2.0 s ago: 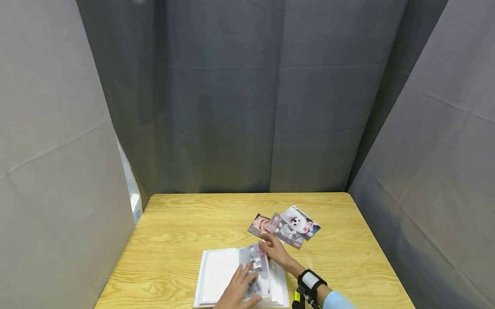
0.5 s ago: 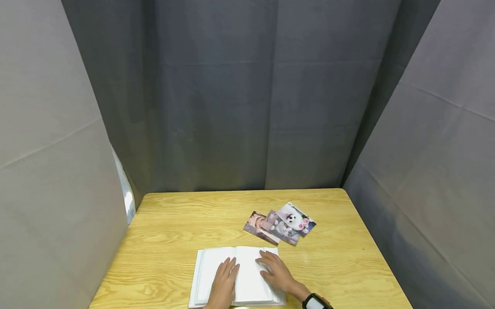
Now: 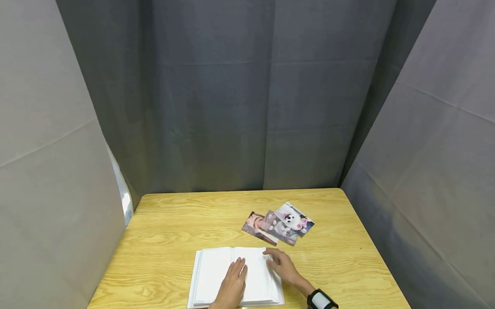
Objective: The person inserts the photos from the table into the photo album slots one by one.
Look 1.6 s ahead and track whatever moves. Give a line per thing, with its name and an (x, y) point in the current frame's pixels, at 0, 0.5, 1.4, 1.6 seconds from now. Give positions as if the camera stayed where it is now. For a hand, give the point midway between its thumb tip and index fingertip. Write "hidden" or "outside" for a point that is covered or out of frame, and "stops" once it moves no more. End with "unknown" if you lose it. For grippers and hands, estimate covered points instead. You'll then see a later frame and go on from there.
right hand: (268, 254) (304, 238) (310, 232) unknown

